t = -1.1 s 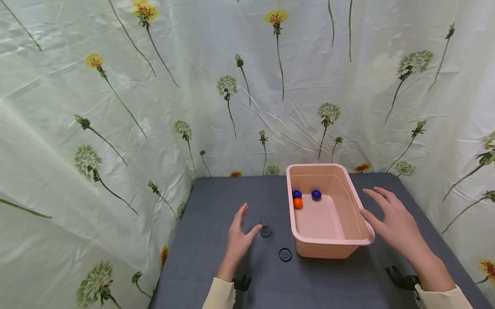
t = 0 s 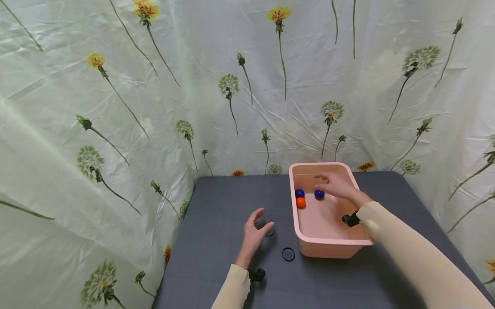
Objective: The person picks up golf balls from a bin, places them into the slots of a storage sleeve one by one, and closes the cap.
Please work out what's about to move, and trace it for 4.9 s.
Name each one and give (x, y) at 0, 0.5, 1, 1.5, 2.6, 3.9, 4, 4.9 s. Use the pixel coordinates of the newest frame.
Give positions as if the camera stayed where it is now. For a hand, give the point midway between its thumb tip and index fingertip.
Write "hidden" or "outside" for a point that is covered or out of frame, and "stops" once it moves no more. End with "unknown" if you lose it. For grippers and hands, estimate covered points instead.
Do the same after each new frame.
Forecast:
blue golf ball: (319, 195) (319, 195) (318, 192) (313, 196) (316, 196) (310, 198) (308, 200) (298, 217)
left hand: (266, 217) (269, 221) (268, 221) (268, 221) (268, 221) (269, 218) (270, 218) (282, 225)
right hand: (313, 183) (313, 191) (314, 196) (313, 198) (314, 200) (307, 200) (305, 203) (295, 218)

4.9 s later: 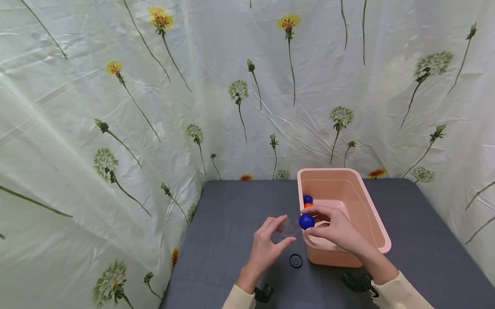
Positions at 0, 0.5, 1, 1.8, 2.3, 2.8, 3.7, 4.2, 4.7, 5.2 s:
blue golf ball: (306, 221) (304, 224) (302, 227) (273, 240) (272, 239) (270, 238) (268, 238) stops
clear plastic storage sleeve: (284, 229) (284, 230) (286, 232) (286, 232) (284, 231) (281, 229) (277, 229) (273, 229) stops
left hand: (290, 230) (289, 234) (291, 235) (290, 235) (288, 232) (286, 230) (282, 230) (279, 229) stops
right hand: (303, 223) (299, 226) (298, 228) (299, 228) (304, 218) (308, 196) (309, 197) (309, 205) (310, 212) (310, 217)

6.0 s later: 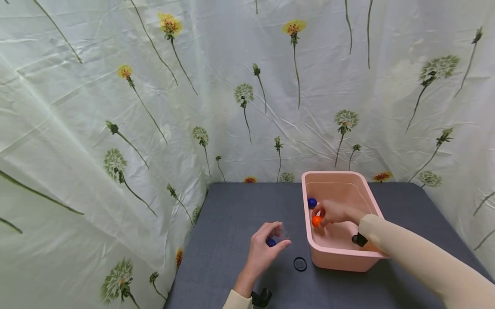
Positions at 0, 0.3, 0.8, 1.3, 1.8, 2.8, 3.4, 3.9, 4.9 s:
orange golf ball: (317, 221) (319, 220) (322, 214) (319, 211) (311, 217) (303, 224) (282, 239) (280, 239) (276, 235)
right hand: (314, 224) (316, 223) (319, 217) (316, 215) (309, 220) (299, 226) (298, 227) (298, 223) (306, 192)

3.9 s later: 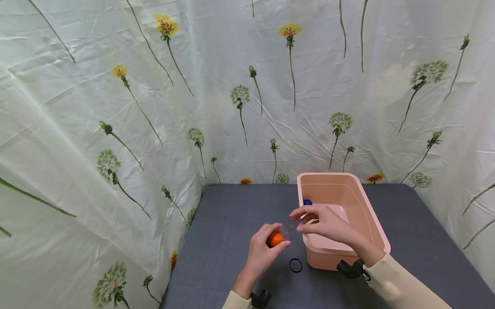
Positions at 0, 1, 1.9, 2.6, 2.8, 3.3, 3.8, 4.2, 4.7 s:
blue golf ball: (307, 203) (307, 203) (308, 204) (309, 207) (310, 211) (312, 213) (313, 213) (314, 211) (316, 207)
right hand: (294, 224) (302, 193) (306, 200) (307, 207) (308, 212) (311, 216) (311, 216) (311, 213) (312, 210)

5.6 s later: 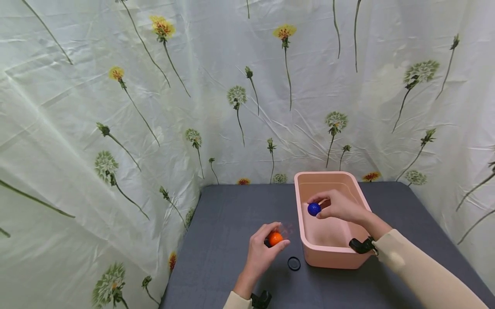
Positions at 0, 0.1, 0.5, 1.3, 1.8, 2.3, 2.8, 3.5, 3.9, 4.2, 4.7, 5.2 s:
orange golf ball: (275, 239) (275, 240) (276, 239) (274, 241) (274, 242) (272, 242) (266, 243) (255, 246) (254, 250) (256, 252) stops
blue golf ball: (314, 209) (314, 210) (312, 213) (298, 226) (291, 230) (282, 235) (274, 235) (262, 238) (261, 242) (263, 244) (265, 245) (267, 245)
clear plastic storage sleeve: (280, 235) (280, 235) (280, 236) (279, 236) (279, 238) (277, 239) (269, 240) (257, 244) (257, 246) (258, 248) (261, 249) (262, 250)
round black cap: (294, 264) (294, 264) (294, 264) (294, 264) (294, 264) (294, 264) (294, 264) (294, 264) (294, 264) (293, 264) (293, 267) (290, 275)
left hand: (284, 235) (284, 234) (284, 234) (283, 236) (284, 238) (282, 239) (274, 238) (262, 241) (260, 244) (262, 246) stops
right hand: (310, 211) (310, 212) (308, 214) (295, 228) (291, 229) (290, 230) (296, 235) (288, 270) (288, 274) (287, 274) (286, 273) (285, 277)

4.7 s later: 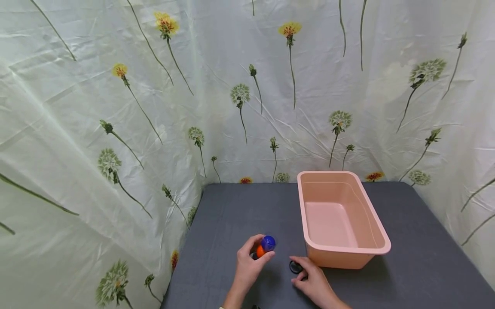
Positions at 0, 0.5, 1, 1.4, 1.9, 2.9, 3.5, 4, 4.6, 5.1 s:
orange golf ball: (261, 251) (262, 251) (264, 252) (265, 252) (266, 256) (268, 261) (272, 263) (275, 263) (275, 257) (272, 244)
blue golf ball: (268, 244) (270, 245) (272, 245) (273, 245) (275, 250) (277, 256) (280, 260) (282, 257) (281, 251) (278, 239)
clear plastic storage sleeve: (264, 248) (265, 249) (267, 249) (268, 249) (270, 254) (271, 260) (275, 262) (277, 260) (278, 255) (275, 241)
round black cap: (295, 266) (293, 275) (293, 278) (292, 270) (289, 264) (289, 254) (291, 258) (292, 254) (291, 247) (282, 232)
left hand: (267, 245) (269, 246) (271, 247) (272, 246) (274, 253) (278, 260) (283, 264) (286, 262) (287, 256) (280, 238)
right hand: (289, 273) (288, 277) (287, 283) (286, 273) (283, 267) (281, 256) (283, 262) (285, 259) (285, 251) (292, 240)

